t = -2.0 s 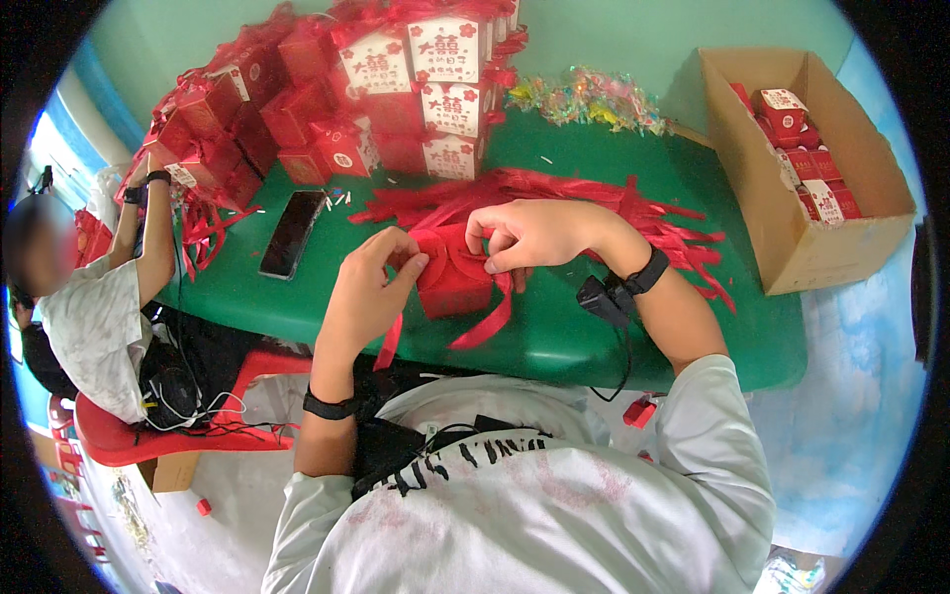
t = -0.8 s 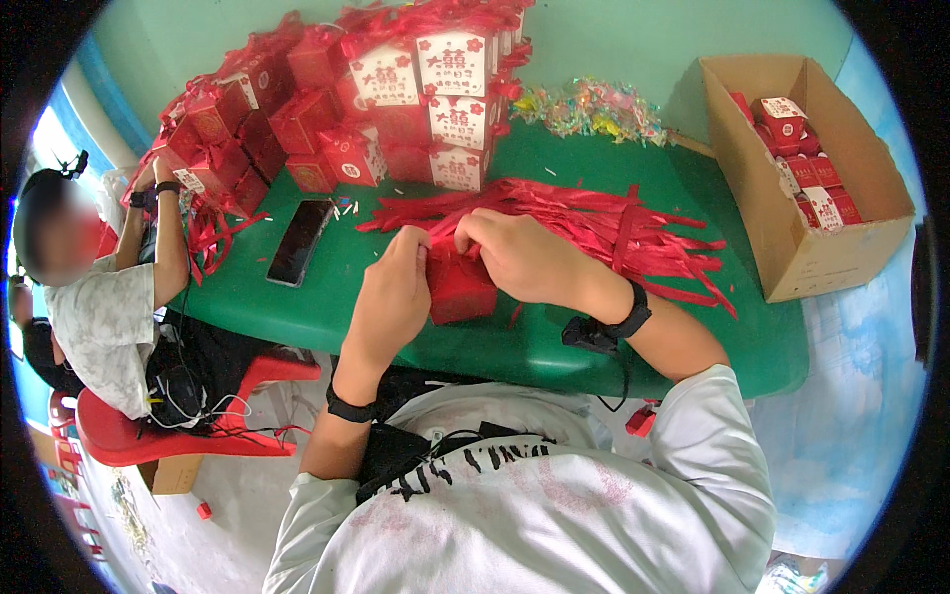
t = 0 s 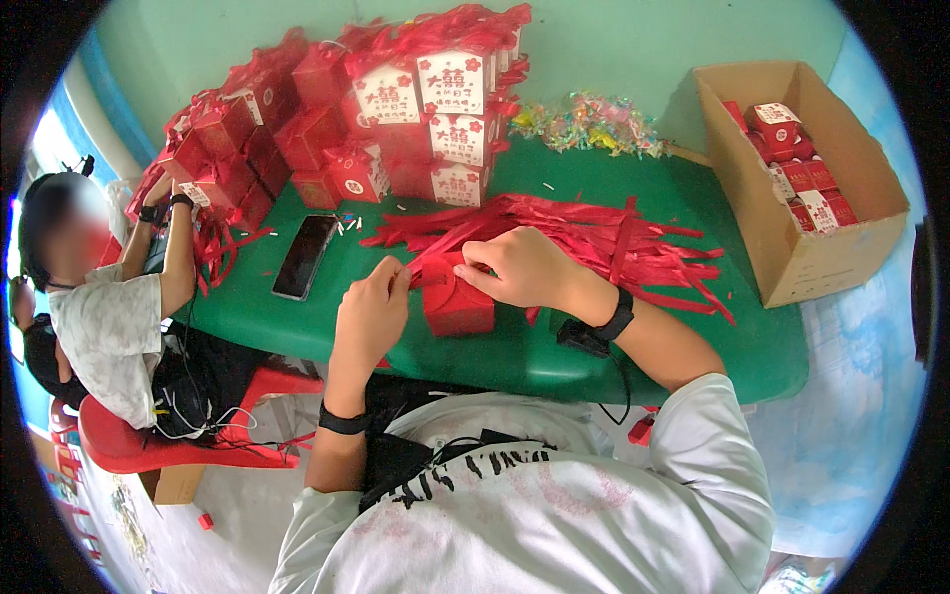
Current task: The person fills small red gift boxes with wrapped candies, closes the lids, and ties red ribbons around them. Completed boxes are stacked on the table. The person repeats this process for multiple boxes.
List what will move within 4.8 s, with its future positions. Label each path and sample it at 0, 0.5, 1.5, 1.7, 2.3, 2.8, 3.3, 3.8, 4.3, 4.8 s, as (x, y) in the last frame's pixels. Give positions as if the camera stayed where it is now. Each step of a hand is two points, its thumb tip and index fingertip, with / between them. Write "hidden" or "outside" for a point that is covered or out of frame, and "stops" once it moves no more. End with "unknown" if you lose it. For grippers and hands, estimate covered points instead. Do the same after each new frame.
left hand: (407, 266)/(399, 286) (418, 312)/(421, 310) (434, 284)/(439, 273) (430, 278)/(433, 266) stops
right hand: (461, 272)/(485, 270) (457, 271)/(480, 268) (459, 268)/(467, 256) (459, 269)/(464, 257) (452, 279)/(456, 267) stops

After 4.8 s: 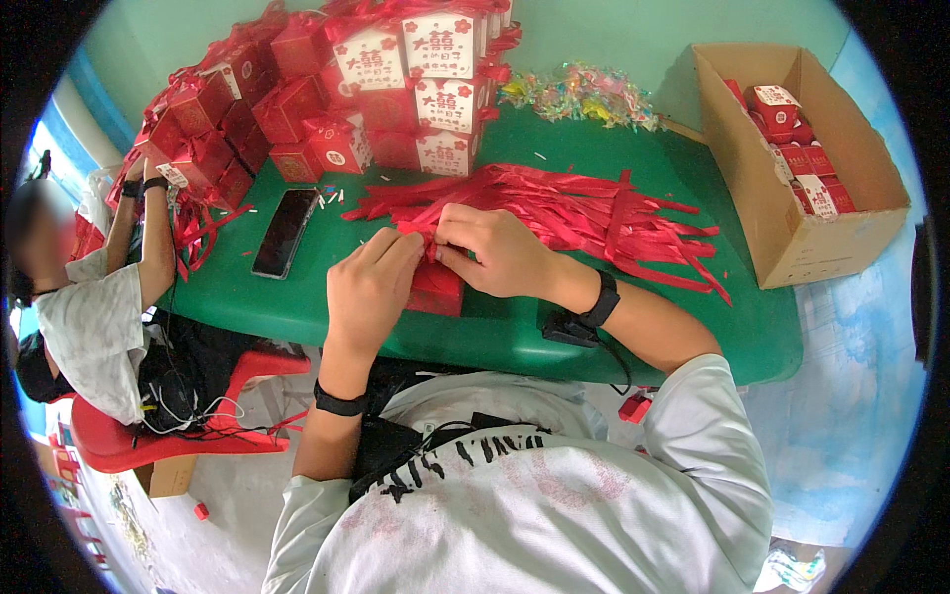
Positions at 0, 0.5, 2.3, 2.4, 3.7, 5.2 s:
small red gift box: (433, 279) (436, 280) (440, 269) (441, 272) (439, 254) (441, 254)
left hand: (414, 250)/(417, 243) (420, 243)/(419, 240) (397, 259)/(395, 266) (397, 259)/(393, 268) (394, 245)/(383, 266) (399, 257)/(387, 273)
right hand: (437, 258)/(440, 245) (440, 262)/(446, 252) (464, 232)/(474, 219) (465, 234)/(475, 221) (477, 210)/(485, 198) (462, 219)/(472, 209)

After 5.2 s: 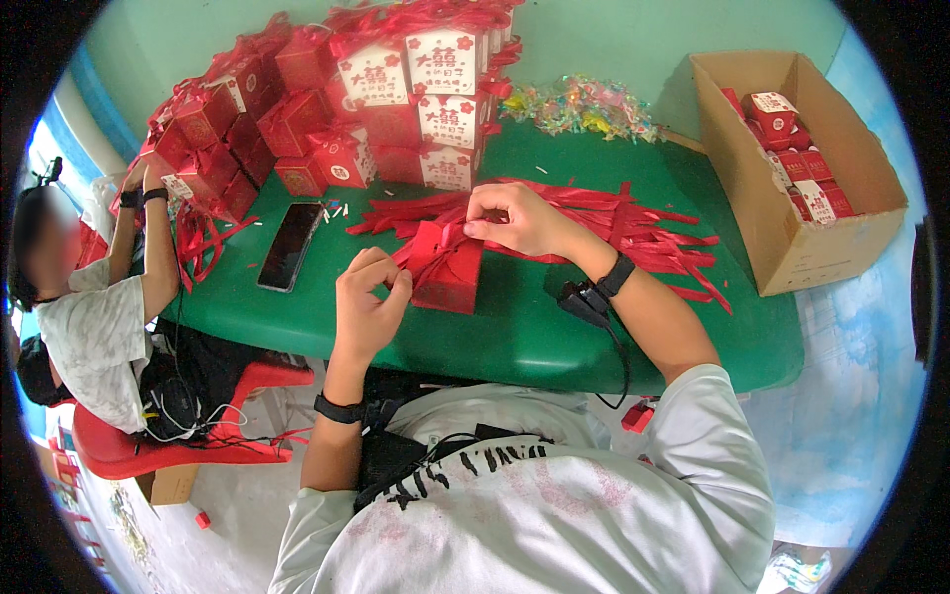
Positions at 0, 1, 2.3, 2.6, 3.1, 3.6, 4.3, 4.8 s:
small red gift box: (445, 269) (444, 271) (444, 271) (440, 261) (367, 169) (378, 162) (384, 186) (384, 186)
red ribbon: (441, 248) (429, 257) (429, 257) (429, 238) (357, 143) (373, 138) (382, 159) (382, 159)
bundle of red ribbons: (564, 215) (564, 215) (564, 215) (564, 215) (561, 221) (563, 218) (567, 232) (556, 242)
left hand: (404, 272)/(393, 287) (357, 255)/(365, 254) (468, 305)/(425, 228) (455, 288)/(418, 221) (381, 190)/(344, 141) (396, 183)/(367, 139) (422, 222)/(386, 162) (468, 279)/(462, 251)
right hand: (466, 234)/(475, 224) (736, 369)/outside (533, 193)/(496, 243) (473, 202)/(473, 193) (461, 246)/(458, 188) (462, 253)/(457, 204) (483, 288)/(462, 230) (538, 272)/(535, 223)

